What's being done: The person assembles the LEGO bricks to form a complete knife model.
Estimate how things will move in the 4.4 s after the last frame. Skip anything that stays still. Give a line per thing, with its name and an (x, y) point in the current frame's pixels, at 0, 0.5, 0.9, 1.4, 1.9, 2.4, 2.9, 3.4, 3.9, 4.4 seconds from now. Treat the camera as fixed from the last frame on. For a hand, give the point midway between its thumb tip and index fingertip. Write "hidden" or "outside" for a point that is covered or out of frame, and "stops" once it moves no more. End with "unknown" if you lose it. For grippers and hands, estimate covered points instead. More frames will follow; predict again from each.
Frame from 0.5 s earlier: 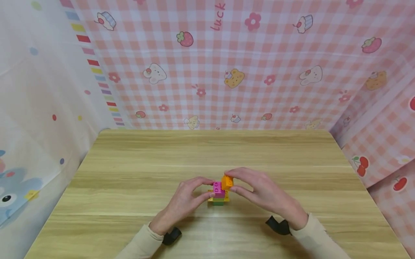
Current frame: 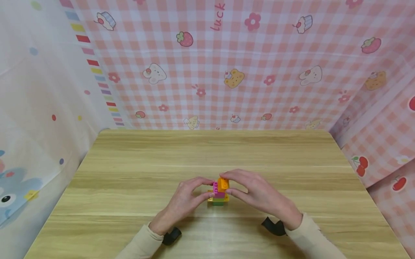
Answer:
orange LEGO brick: (223, 184) (221, 185) (219, 185) (219, 185) (220, 185) (219, 186) (220, 186) (219, 185) (221, 182) (225, 172)
left hand: (214, 187) (213, 186) (214, 186) (213, 186) (214, 187) (213, 187) (214, 188) (214, 188) (215, 186) (207, 177)
right hand: (222, 183) (218, 184) (217, 184) (216, 184) (217, 184) (214, 185) (216, 185) (218, 184) (221, 182) (226, 171)

